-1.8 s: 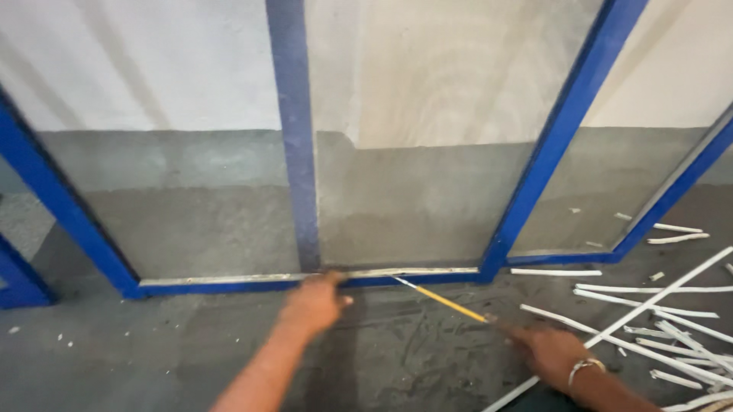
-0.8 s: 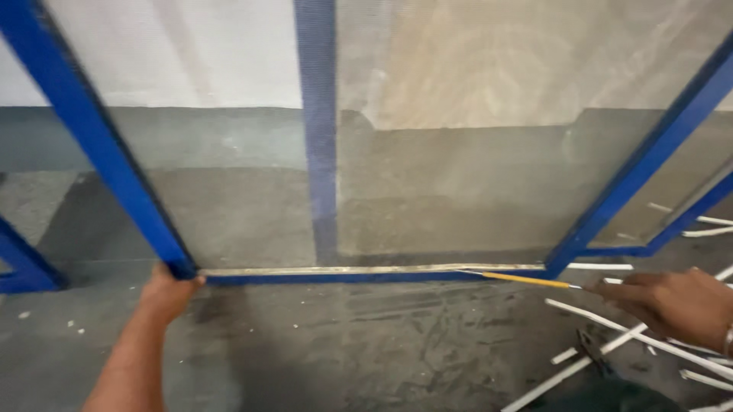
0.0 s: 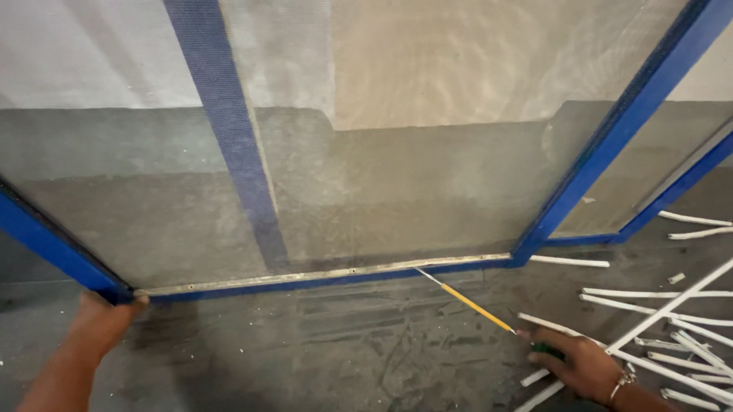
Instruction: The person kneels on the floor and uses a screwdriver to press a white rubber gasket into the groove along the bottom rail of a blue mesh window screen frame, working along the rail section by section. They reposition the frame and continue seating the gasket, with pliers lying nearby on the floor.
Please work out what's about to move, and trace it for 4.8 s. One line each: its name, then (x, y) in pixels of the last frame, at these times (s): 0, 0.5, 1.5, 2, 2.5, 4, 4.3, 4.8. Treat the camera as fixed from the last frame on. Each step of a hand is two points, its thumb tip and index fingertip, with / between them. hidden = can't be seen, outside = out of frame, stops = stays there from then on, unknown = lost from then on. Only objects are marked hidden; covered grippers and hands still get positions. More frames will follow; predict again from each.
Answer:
blue mesh window screen frame: (326, 126) (313, 135) (295, 176) stops
green-handled screwdriver with yellow shaft: (498, 323) (518, 335) (502, 336) (493, 338) (504, 348) (439, 294) (440, 287) (431, 341)
left hand: (160, 288)/(97, 275) (148, 297)/(111, 286) (384, 315)/(380, 304) (378, 322)/(372, 310) (387, 316)/(380, 303) (464, 301)/(469, 286) (461, 297)/(471, 290) (389, 318)/(385, 293)
right hand: (535, 355)/(527, 330) (560, 355)/(541, 337) (563, 361)/(528, 331) (560, 372)/(528, 339) (573, 387)/(550, 361) (410, 264)/(420, 226) (462, 224)/(451, 202) (439, 333)/(446, 298)

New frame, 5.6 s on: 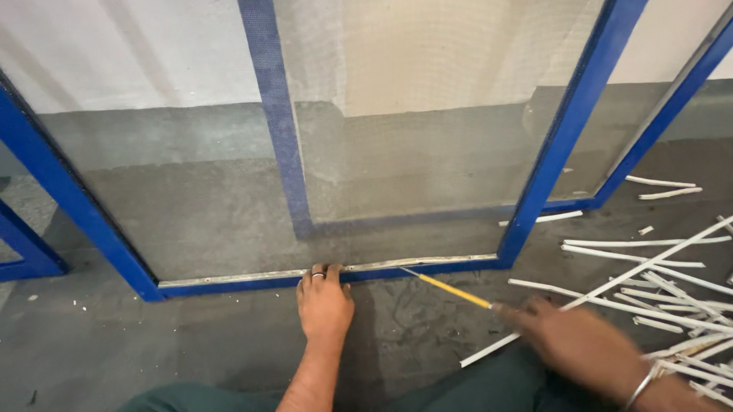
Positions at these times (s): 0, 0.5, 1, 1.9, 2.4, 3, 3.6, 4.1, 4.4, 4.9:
green-handled screwdriver with yellow shaft: (481, 302) (465, 299) (467, 298) (486, 295) (478, 299) (467, 294) (476, 280) (521, 278) (517, 311) (471, 335)
left hand: (346, 285)/(337, 265) (326, 284)/(326, 271) (327, 290)/(327, 275) (337, 290)/(338, 273) (332, 292)/(333, 274) (328, 292)/(330, 275) (337, 296)/(342, 274) (364, 294)/(367, 267) (248, 268)/(226, 278) (188, 243)/(183, 241)
right hand: (531, 340)/(501, 308) (506, 318)/(488, 300) (482, 316)/(489, 307) (530, 318)/(511, 294) (523, 308)/(512, 308) (507, 310)/(494, 295) (516, 296)/(507, 276) (560, 299)/(555, 283) (559, 322)/(562, 306) (465, 278)/(462, 273)

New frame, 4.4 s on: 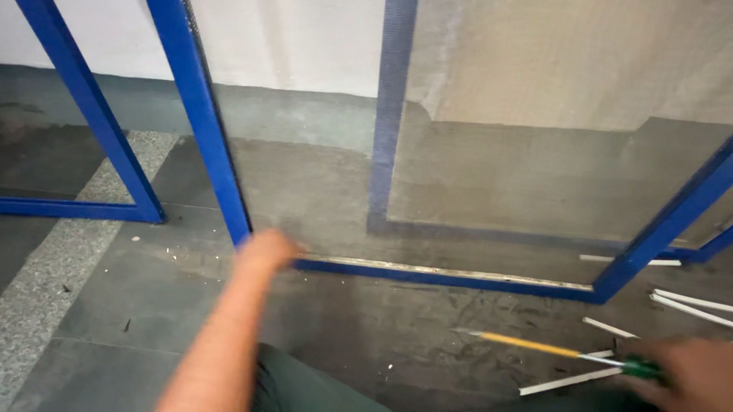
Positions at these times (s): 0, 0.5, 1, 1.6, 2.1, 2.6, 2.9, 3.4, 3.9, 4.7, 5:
blue mesh window screen frame: (441, 135) (410, 131) (417, 137) (435, 140) (436, 134) (448, 137) (460, 138) (487, 141) (495, 145) (493, 147) (490, 150)
green-handled screwdriver with yellow shaft: (570, 354) (466, 337) (491, 323) (468, 301) (472, 280) (506, 257) (492, 322) (410, 362) (394, 364) stops
blue-handled pliers: (627, 361) (627, 361) (627, 361) (627, 361) (627, 361) (627, 361) (627, 361) (627, 361) (627, 361) (641, 383) (625, 317)
left hand: (304, 250)/(282, 255) (256, 215)/(251, 212) (264, 211)/(257, 210) (263, 210)/(254, 207) (272, 212)/(264, 204) (274, 214)/(263, 213) (286, 224)/(280, 227) (323, 236)/(311, 246) (322, 238)/(304, 244) (307, 233)/(291, 243) (308, 236)/(288, 245)
right hand: (620, 378)/(626, 361) (529, 307)/(526, 301) (582, 277)/(576, 262) (550, 276)/(552, 265) (561, 265)/(576, 260) (590, 258)/(605, 258) (570, 332)/(567, 324) (469, 386)/(476, 369) (493, 360)/(497, 335) (664, 401)/(665, 392) (624, 342)/(621, 326)

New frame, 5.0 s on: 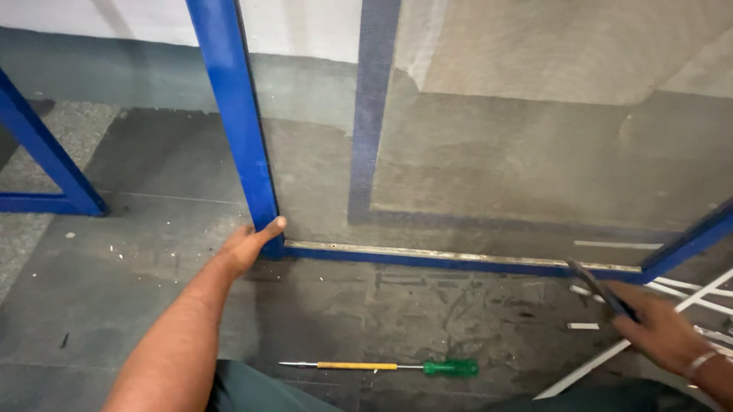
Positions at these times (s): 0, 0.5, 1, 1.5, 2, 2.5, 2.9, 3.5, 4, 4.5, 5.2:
blue mesh window screen frame: (481, 126) (489, 126) (498, 121) (500, 117) (504, 114) (508, 117) (509, 118) (503, 99) stops
green-handled screwdriver with yellow shaft: (384, 366) (384, 366) (384, 366) (384, 366) (384, 366) (384, 366) (384, 366) (379, 351) (378, 244) (405, 226) (448, 199)
blue-handled pliers: (609, 298) (472, 240) (436, 268) (395, 329) (369, 374) (432, 317) (467, 313) (468, 310) (465, 271) (464, 268) outside
left hand: (283, 220)/(262, 229) (299, 222)/(276, 231) (306, 217)/(285, 227) (313, 216)/(292, 225) (316, 216)/(294, 225) (311, 219)/(289, 229) (302, 255)/(277, 249) (424, 334)/(424, 322) (326, 180)/(319, 194) (368, 170)/(360, 183) (458, 205)/(444, 205)
right hand: (603, 318)/(599, 302) (493, 277)/(497, 263) (467, 291)/(474, 277) (454, 317)/(441, 293) (434, 332)/(416, 308) (466, 327)/(470, 306) (473, 328)/(477, 299) (461, 302)/(471, 299) (461, 269)/(464, 262) (458, 268)/(462, 261) (582, 169)/(588, 165)

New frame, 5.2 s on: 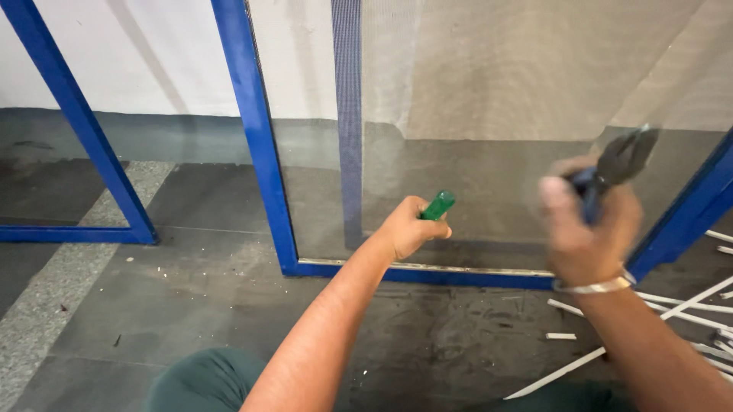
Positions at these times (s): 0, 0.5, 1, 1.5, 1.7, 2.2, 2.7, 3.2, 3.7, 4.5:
green-handled screwdriver with yellow shaft: (421, 220) (414, 212) (416, 204) (413, 200) (414, 203) (419, 218) (408, 285) (446, 361) (474, 284) (481, 295)
blue-handled pliers: (602, 177) (478, 162) (452, 168) (479, 150) (486, 260) (456, 335) stops
left hand: (446, 232)/(435, 233) (442, 221)/(433, 224) (441, 215)/(433, 215) (435, 210)/(429, 213) (438, 210)/(427, 219) (315, 281)/(295, 272) (309, 250)/(283, 252) stops
right hand: (534, 191)/(541, 188) (506, 174)/(504, 160) (508, 178)/(500, 163) (500, 186)/(500, 175) (480, 264)/(492, 278) (465, 171)/(451, 172) (423, 296)/(407, 297) (448, 393)/(445, 347) (503, 308)/(483, 283) (507, 312)/(485, 290)

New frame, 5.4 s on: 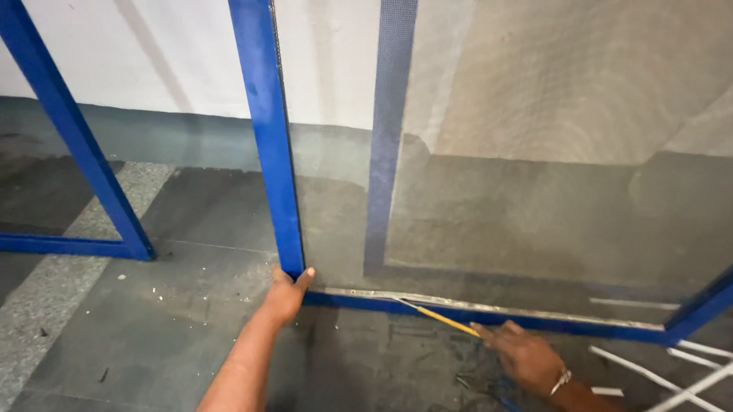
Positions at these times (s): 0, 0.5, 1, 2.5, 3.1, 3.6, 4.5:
green-handled screwdriver with yellow shaft: (470, 331) (484, 328) (490, 318) (473, 330) (488, 320) (458, 326) (453, 322)
left hand: (314, 265)/(286, 262) (318, 265)/(292, 264) (321, 268)/(296, 265) (335, 267)/(303, 263) (306, 262)/(282, 263) (310, 269)/(285, 283) (328, 272)/(335, 277)
right hand: (499, 347)/(475, 319) (506, 353)/(485, 313) (532, 344)/(511, 315) (515, 358)/(497, 329) (526, 349)/(518, 327) (488, 352)/(480, 333) (485, 351)/(483, 332)

